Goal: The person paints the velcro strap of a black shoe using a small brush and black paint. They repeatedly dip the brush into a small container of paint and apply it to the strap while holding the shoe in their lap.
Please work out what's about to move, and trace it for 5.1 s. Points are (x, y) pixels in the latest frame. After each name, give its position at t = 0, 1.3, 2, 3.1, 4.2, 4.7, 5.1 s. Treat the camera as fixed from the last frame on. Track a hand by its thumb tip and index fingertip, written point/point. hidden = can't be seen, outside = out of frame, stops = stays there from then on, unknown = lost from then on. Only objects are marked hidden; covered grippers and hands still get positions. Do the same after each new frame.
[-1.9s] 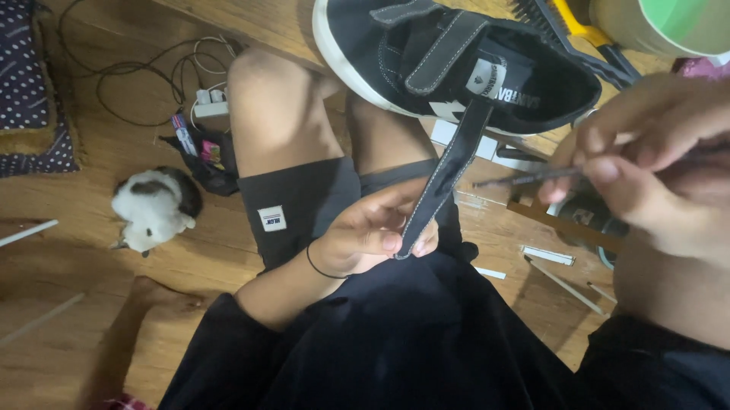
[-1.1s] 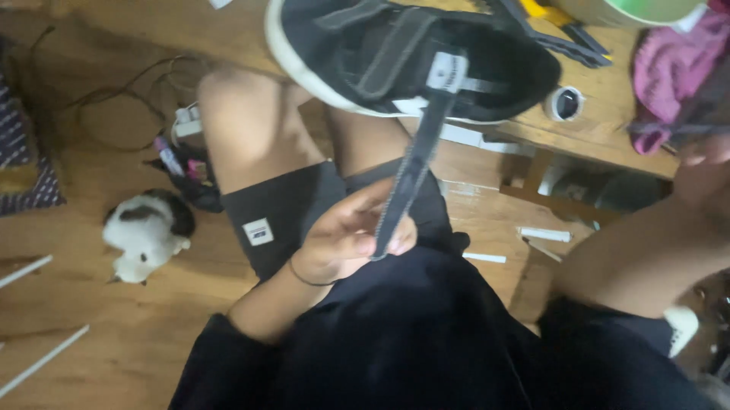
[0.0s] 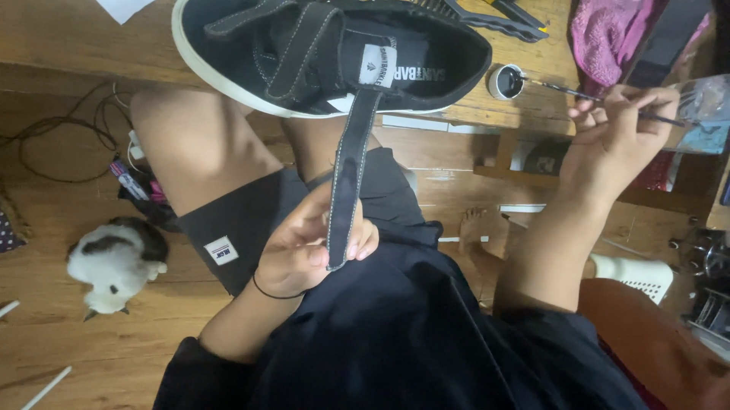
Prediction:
black shoe with velcro straps: (333, 57) (321, 58) stops
thin black paintbrush: (602, 101) (494, 118) (495, 132) (490, 146) (493, 127) (507, 118) (566, 111)
left hand: (328, 252)/(363, 193) (329, 253)/(359, 175) stops
right hand: (617, 89)/(639, 95) (523, 102)/(563, 93) (524, 111)/(563, 109) (517, 138)/(563, 135) (518, 124)/(557, 133) (527, 110)/(564, 128) unknown

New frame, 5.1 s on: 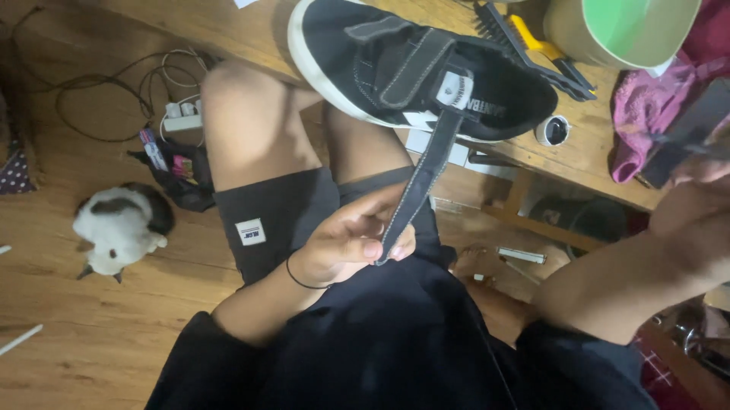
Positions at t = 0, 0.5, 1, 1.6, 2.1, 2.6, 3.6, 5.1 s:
black shoe with velcro straps: (420, 73) (438, 68) (441, 68) (439, 70) (428, 71) (430, 69) stops
thin black paintbrush: (618, 165) (646, 170) (635, 162) (605, 144) (556, 99) (552, 92) (551, 101) (566, 95)

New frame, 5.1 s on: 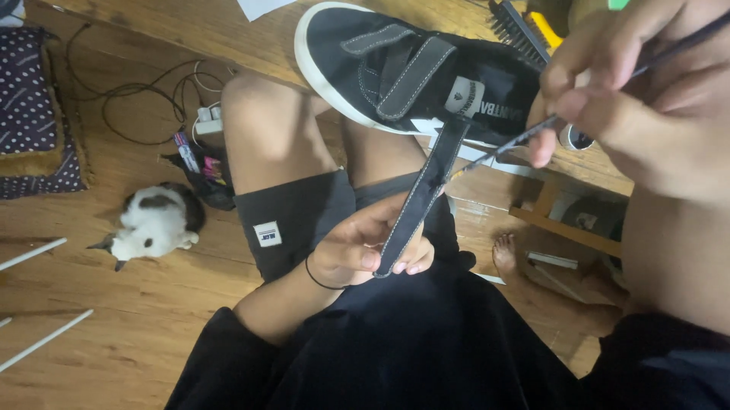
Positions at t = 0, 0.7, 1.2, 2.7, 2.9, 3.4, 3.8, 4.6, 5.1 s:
thin black paintbrush: (570, 112) (575, 112) (568, 112) (579, 115) (577, 113) (577, 132) (590, 125) (654, 184) (662, 177)
left hand: (378, 262)/(430, 200) (379, 262)/(431, 200) (379, 263)/(433, 202) (379, 261)/(432, 202) (378, 262)/(432, 203) (379, 261)/(433, 204) (377, 264)/(431, 203) (375, 261)/(421, 211) (379, 260)/(423, 195)
right hand: (562, 81)/(613, 83) (572, 86)/(620, 85) (553, 86)/(602, 86) (583, 91)/(627, 80) (567, 92)/(610, 85) (578, 107)/(629, 89) (619, 144)/(650, 148) (659, 179)/(677, 194) (705, 177)/(707, 191)

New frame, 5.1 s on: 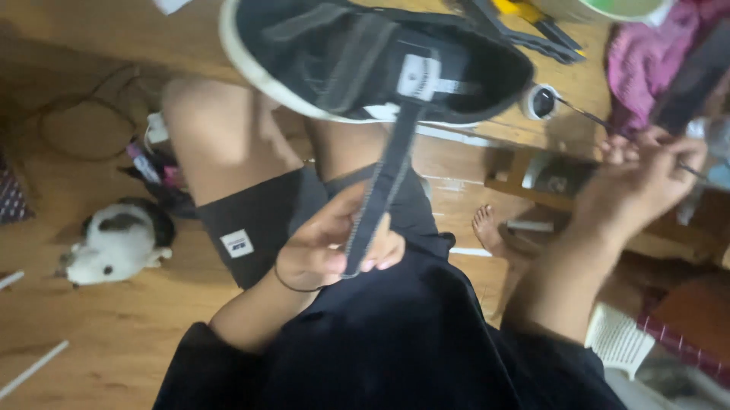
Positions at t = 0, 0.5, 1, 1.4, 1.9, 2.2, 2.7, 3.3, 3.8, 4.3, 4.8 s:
black shoe with velcro straps: (379, 64) (372, 62) (366, 65) (364, 64) (361, 64) (360, 66) (359, 65) (360, 65) (360, 65) (365, 62) (366, 62)
thin black paintbrush: (622, 137) (669, 136) (523, 119) (536, 102) (522, 146) (529, 119) (525, 137) (524, 137) (525, 125) (531, 124) (526, 130)
left hand: (344, 261)/(382, 187) (342, 269)/(391, 173) (329, 260)/(393, 177) (329, 259)/(396, 179) (329, 263)/(400, 183) (328, 263)/(395, 185) (329, 263)/(398, 184) (329, 263)/(399, 185) (329, 263)/(395, 183) (329, 268)/(398, 189) (331, 267)/(397, 191)
right hand: (662, 132)/(665, 146) (715, 118)/(697, 130) (598, 87)/(588, 68) (583, 63)/(577, 74) (566, 112)/(584, 108) (579, 81)/(575, 64) (567, 107)/(583, 100) (574, 105)/(584, 73) (571, 86)/(573, 60) (551, 104)/(579, 95) (567, 111)/(587, 102)

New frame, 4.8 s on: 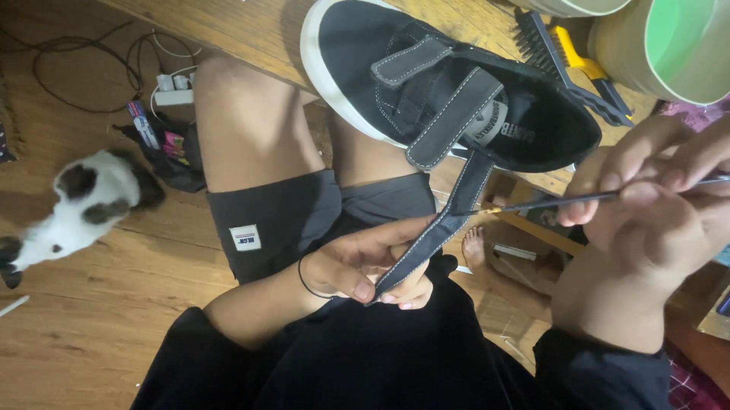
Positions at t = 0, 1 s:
thin black paintbrush: (599, 197) (600, 230)
right hand: (649, 191)/(673, 187) (649, 222)/(673, 231)

